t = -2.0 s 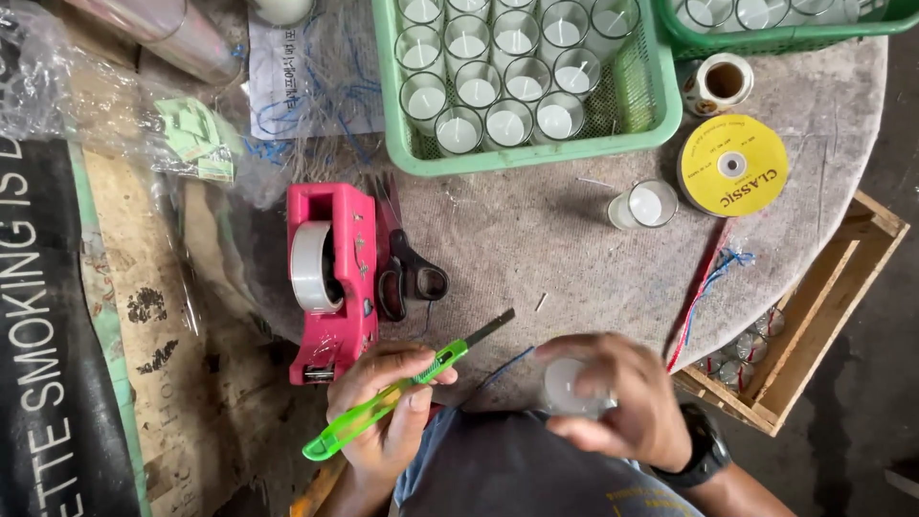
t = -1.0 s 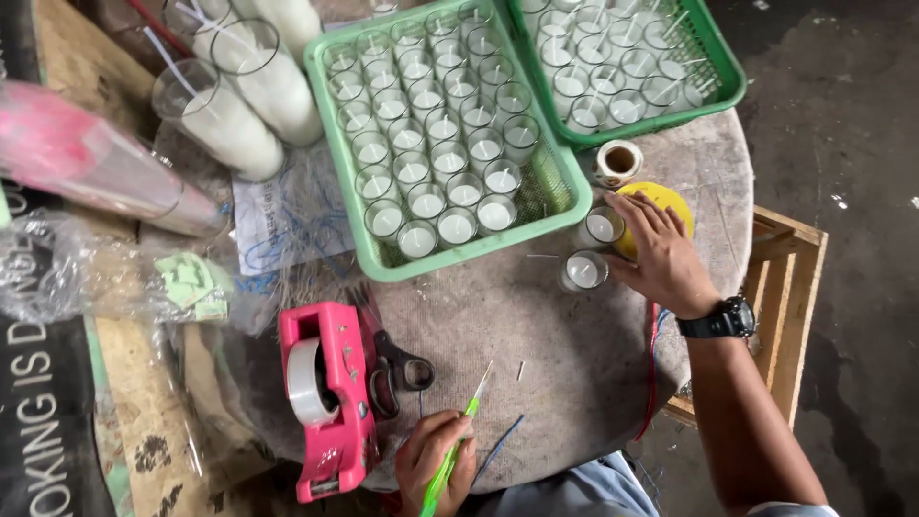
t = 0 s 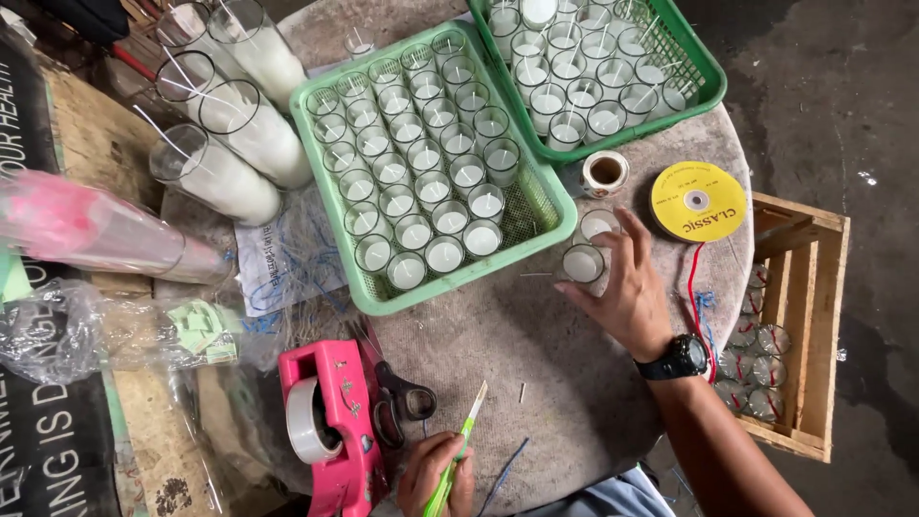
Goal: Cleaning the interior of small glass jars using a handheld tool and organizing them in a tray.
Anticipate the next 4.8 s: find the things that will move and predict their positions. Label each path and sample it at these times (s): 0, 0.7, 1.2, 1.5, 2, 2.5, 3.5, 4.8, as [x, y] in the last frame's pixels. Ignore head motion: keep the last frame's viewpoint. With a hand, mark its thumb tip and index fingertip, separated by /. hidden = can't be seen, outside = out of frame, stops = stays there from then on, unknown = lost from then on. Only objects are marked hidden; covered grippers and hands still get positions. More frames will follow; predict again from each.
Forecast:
green utility knife: [457, 457] [456, 459] [446, 482] [438, 500] [444, 490] [450, 481] [446, 454] [457, 445]
yellow ribbon spool: [698, 201] [697, 202] [545, 337] [399, 467] outside outside hidden hidden
small glass candle jar: [582, 264] [605, 227] stops
small glass candle jar: [485, 203] [485, 203] [485, 203] [485, 203] hidden hidden [490, 193] [524, 344]
left hand: [464, 458]/[462, 438] [464, 458]/[462, 439] [463, 470]/[459, 452] [454, 489]/[449, 469] [431, 462]/[426, 426] [464, 469]/[456, 447] [462, 442]/[461, 425] [470, 441]/[470, 424]
right hand: [556, 286]/[599, 234] [688, 220]/[738, 180] unknown

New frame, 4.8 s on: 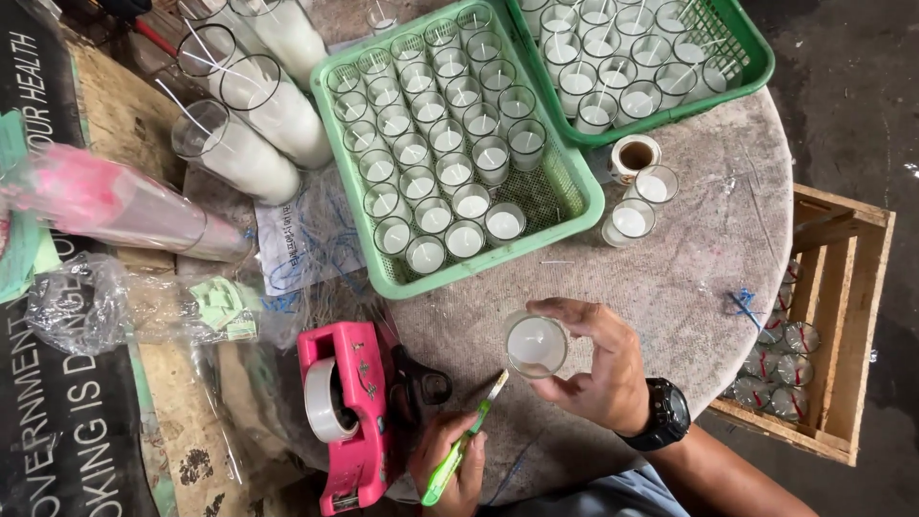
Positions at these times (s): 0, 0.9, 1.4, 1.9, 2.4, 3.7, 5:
green utility knife: [464, 439] [430, 479] [452, 450] [428, 460] [446, 489] [441, 484] [426, 483]
small glass candle jar: [536, 345] [548, 391] [542, 421] [535, 427] [537, 427] [549, 424] [537, 418]
left hand: [477, 436]/[477, 419] [429, 488]/[443, 464] [449, 456]/[462, 438] [427, 473]/[435, 447] [434, 504]/[446, 471] [431, 497]/[442, 465] [426, 488]/[436, 461]
right hand: [524, 365]/[564, 320] [576, 339]/[522, 341] [563, 368]/[516, 388] [556, 393]/[509, 386] [531, 453]/[547, 392] [538, 440]/[546, 388] [535, 420]/[520, 385]

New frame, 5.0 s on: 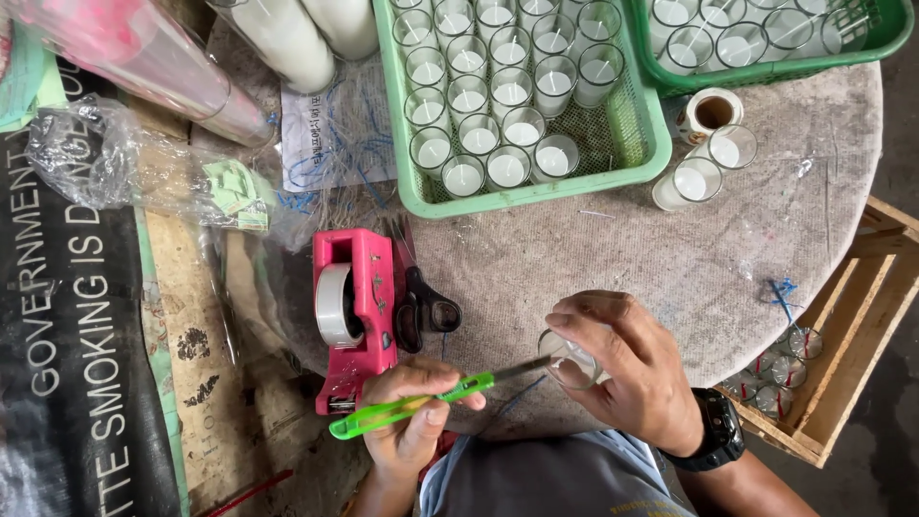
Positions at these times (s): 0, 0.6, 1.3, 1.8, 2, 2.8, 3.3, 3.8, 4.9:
green utility knife: [438, 398] [442, 412] [442, 407] [443, 413] [447, 415] [450, 425] [457, 422] [457, 421] [452, 415]
left hand: [438, 402]/[450, 379] [461, 415]/[464, 394] [463, 407]/[464, 386] [466, 419]/[466, 393] [471, 417]/[468, 393] [475, 426]/[470, 399] [487, 421]/[478, 397] [487, 418]/[478, 397] [476, 411]/[474, 391]
right hand: [562, 358]/[554, 320] [554, 352]/[536, 318] stops

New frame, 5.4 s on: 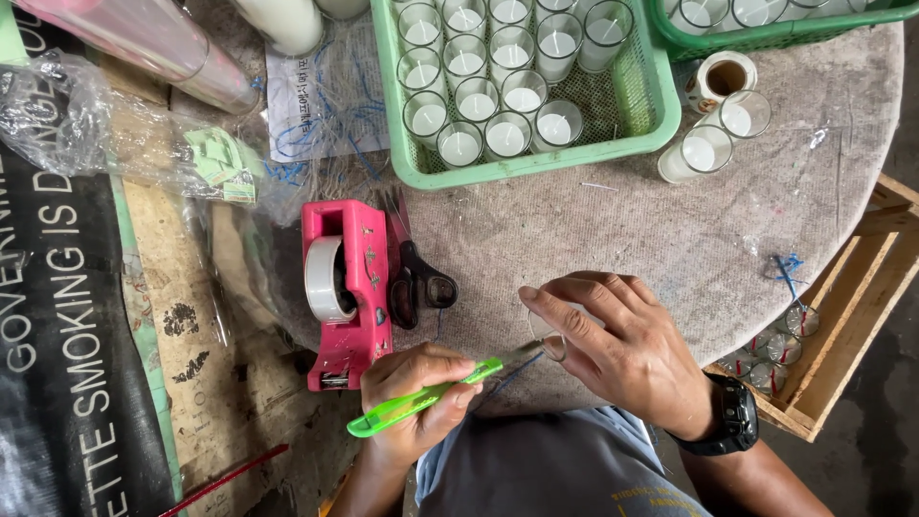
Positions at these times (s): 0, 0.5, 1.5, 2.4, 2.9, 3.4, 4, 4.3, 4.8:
right hand: [556, 326]/[529, 292] [562, 322]/[529, 291] [558, 326]/[528, 292] [549, 335]/[529, 294] [547, 337]/[527, 294] [549, 338]/[528, 297] [549, 336]/[529, 296] [548, 336]/[529, 298] [542, 352]/[528, 302]

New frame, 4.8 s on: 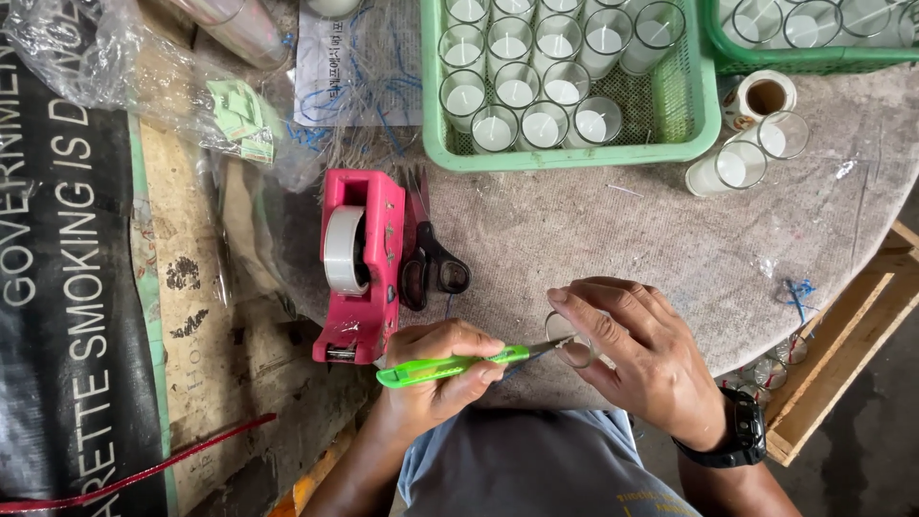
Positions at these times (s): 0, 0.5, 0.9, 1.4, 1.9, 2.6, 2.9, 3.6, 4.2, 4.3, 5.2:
green utility knife: [470, 363] [477, 366] [441, 367] [428, 348] [405, 359] [467, 397] [472, 398] [472, 413] [468, 400] [468, 404] [472, 407]
small glass candle jar: [579, 335] [577, 332] [587, 326] [606, 341] [594, 319] [590, 351] [591, 363] [594, 368] stops
left hand: [496, 368]/[497, 351] [503, 373]/[502, 353] [458, 370]/[468, 354] [413, 347]/[435, 336] [398, 367]/[416, 343] [500, 401]/[495, 380] [508, 404]/[501, 381] [511, 414]/[501, 395] stops
right hand: [564, 348]/[557, 296] [561, 347]/[558, 292] [573, 345]/[581, 287] [582, 370]/[619, 312] [625, 335]/[584, 270] [604, 385]/[573, 323] [608, 392]/[564, 338] [614, 395]/[565, 343] [622, 397]/[571, 342] stops

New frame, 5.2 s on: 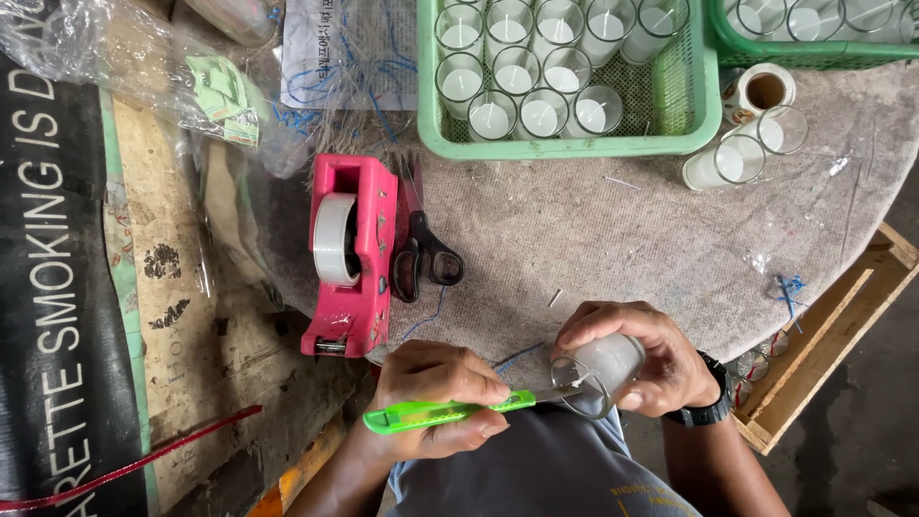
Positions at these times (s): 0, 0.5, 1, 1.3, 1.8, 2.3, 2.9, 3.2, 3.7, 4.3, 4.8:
green utility knife: [468, 408] [453, 400] [409, 372] [413, 363] [442, 347] [442, 349] [472, 354] stops
small glass candle jar: [596, 373] [597, 370] [607, 336] [636, 347] [663, 283] [679, 370] [681, 365] [684, 352] [807, 190] [848, 188] [848, 188]
small glass candle jar: [595, 112] [595, 112] [595, 112] [595, 112] [595, 112] [595, 112] [595, 112] [595, 112] [595, 112] [606, 121] [698, 170]
left hand: [502, 418]/[498, 392] [482, 414]/[486, 387] [402, 382]/[421, 357] [406, 372]/[425, 347] [445, 357]/[457, 335] [446, 354]/[457, 332] [477, 357]/[486, 339] [474, 355]/[485, 341] [478, 350]/[489, 339] [479, 347]/[494, 340] [472, 349]/[485, 343]
right hand: [622, 401]/[566, 347] [631, 387]/[569, 341] [604, 373]/[611, 316] [660, 360]/[641, 327] [709, 279]/[679, 260] [659, 404]/[672, 375] [651, 398]/[715, 368] [672, 373]/[702, 349] [774, 205]/[838, 180] [591, 139]/[621, 80] [639, 183]/[700, 124]

